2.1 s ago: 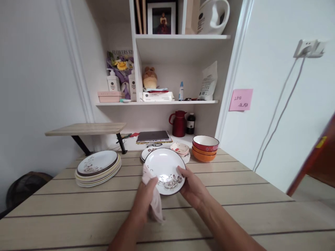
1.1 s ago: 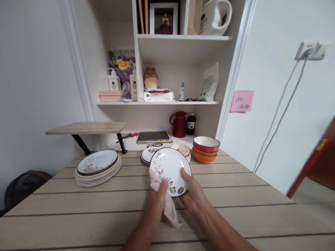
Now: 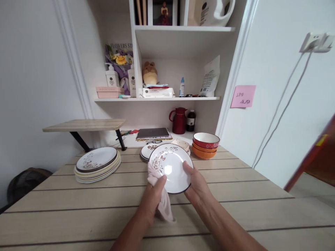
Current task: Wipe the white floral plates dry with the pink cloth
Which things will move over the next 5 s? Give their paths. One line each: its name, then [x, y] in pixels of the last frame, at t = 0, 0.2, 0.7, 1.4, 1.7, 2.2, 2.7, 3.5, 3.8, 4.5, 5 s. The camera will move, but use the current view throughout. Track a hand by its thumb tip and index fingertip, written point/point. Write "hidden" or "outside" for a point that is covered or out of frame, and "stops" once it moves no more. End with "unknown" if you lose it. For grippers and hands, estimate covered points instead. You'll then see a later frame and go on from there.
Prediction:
white floral plate with dark rim: [171, 169] [167, 168] [168, 176] [161, 183] [161, 182] [161, 181] [160, 181] [157, 187] [161, 178] [158, 179] [158, 179]
pink cloth: [161, 192] [158, 192] [147, 191] [155, 180] [157, 180] [163, 179] [163, 181] [158, 169] [161, 181] [171, 187] [156, 177]
left hand: [165, 175]/[161, 166] [162, 173]/[158, 165] [159, 179]/[162, 177] [159, 173]/[154, 161] [163, 181]/[149, 157] [155, 187]/[164, 181] [156, 175]/[153, 162] [161, 181]/[166, 170] [163, 184]/[164, 179] [166, 189]/[169, 181] [157, 185]/[160, 172]
right hand: [182, 162]/[183, 157] [179, 162]/[181, 155] [176, 164]/[171, 160] [169, 172]/[165, 172] [170, 170]/[165, 171] [172, 169]/[164, 171] [171, 167]/[162, 169] [170, 166]/[161, 170] [174, 165]/[164, 168] [173, 165]/[161, 172] [172, 166]/[162, 168]

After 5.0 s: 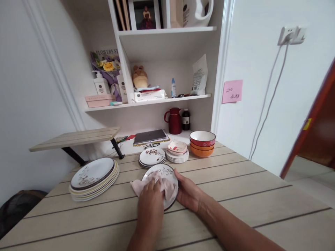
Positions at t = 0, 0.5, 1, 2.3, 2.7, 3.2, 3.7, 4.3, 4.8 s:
pink cloth: [157, 185] [161, 188] [161, 193] [169, 188] [167, 190] [162, 192] [162, 191] [159, 189] [167, 191]
left hand: [159, 193]/[161, 179] [146, 179]/[143, 170] [146, 183]/[140, 177] [178, 202]/[172, 188] [164, 185]/[164, 192] [157, 190]/[151, 180] [155, 182]/[150, 176] [157, 190]/[155, 191] [170, 204]/[167, 202]
right hand: [173, 171]/[162, 174] [171, 171]/[161, 175] [173, 193]/[164, 177] [171, 183]/[169, 180] [171, 173]/[165, 176] [170, 173]/[164, 176] [165, 193]/[161, 176] [165, 189]/[161, 179] [166, 185]/[165, 176]

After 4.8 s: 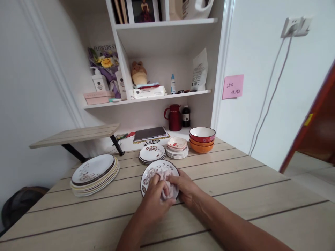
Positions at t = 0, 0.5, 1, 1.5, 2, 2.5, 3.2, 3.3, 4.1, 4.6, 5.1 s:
white floral plate with dark rim: [160, 181] [160, 183] [159, 184] [161, 179] [156, 188] [159, 180] [158, 182] [157, 182] [158, 185] [160, 177] [156, 189]
pink cloth: [166, 185] [168, 187] [168, 183] [158, 182] [154, 174] [154, 180] [158, 176] [157, 177] [148, 176] [155, 181] [154, 173]
left hand: [169, 198]/[166, 196] [166, 191]/[170, 176] [169, 188]/[174, 179] [162, 186]/[167, 181] [155, 183]/[157, 164] [154, 187]/[160, 174] [160, 189]/[169, 174] [160, 190]/[169, 174] [150, 185]/[153, 169] [158, 190]/[163, 176] [157, 183]/[163, 166]
right hand: [165, 180]/[164, 171] [166, 176]/[166, 168] [171, 166]/[168, 168] [173, 165]/[169, 166] [168, 168]/[164, 170] [171, 166]/[170, 167] [170, 167]/[169, 167] [170, 167]/[169, 168] [168, 168]/[166, 167] [172, 165]/[172, 165] [168, 168]/[164, 168]

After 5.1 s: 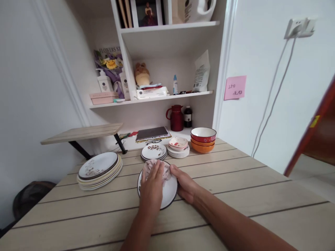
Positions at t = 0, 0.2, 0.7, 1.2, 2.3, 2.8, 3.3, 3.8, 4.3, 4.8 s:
white floral plate with dark rim: [158, 185] [160, 179] [159, 179] [159, 181] [161, 176] [161, 182] [158, 183] [161, 176] [160, 181] [159, 181]
pink cloth: [156, 170] [149, 173] [160, 174] [166, 176] [158, 179] [153, 174] [160, 176] [163, 180] [153, 174] [166, 179]
left hand: [158, 180]/[164, 164] [153, 180]/[157, 165] [167, 188]/[177, 182] [168, 186]/[173, 181] [163, 187]/[167, 178] [161, 180]/[159, 170] [167, 184]/[169, 171] [167, 187]/[168, 177] [159, 179]/[156, 169] [169, 187]/[172, 171]

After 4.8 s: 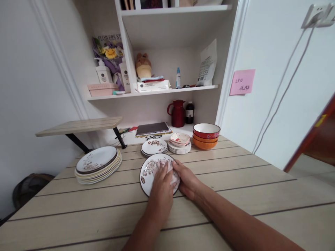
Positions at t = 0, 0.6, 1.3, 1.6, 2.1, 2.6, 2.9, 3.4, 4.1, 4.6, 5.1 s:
pink cloth: [167, 175] [164, 177] [156, 173] [167, 178] [164, 174] [171, 175] [168, 175] [168, 178] [161, 171] [161, 176] [163, 173]
left hand: [170, 183]/[173, 166] [167, 183]/[166, 173] [160, 177]/[158, 169] [170, 186]/[171, 175] [168, 179]/[166, 166] [172, 186]/[175, 173] [171, 182]/[173, 166] [169, 185]/[172, 173] [163, 179]/[160, 162] [161, 181]/[164, 165] [160, 180]/[166, 163]

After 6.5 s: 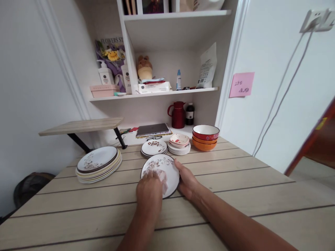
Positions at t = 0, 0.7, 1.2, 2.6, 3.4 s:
pink cloth: [159, 179] [156, 177] [164, 176] [159, 171] [166, 177]
left hand: [159, 181]/[156, 175] [158, 178]/[153, 174] [164, 181]/[165, 163] [158, 175]/[160, 162] [164, 186]/[173, 176]
right hand: [173, 160]/[167, 161] [172, 161]/[165, 161] [170, 161]/[161, 164] stops

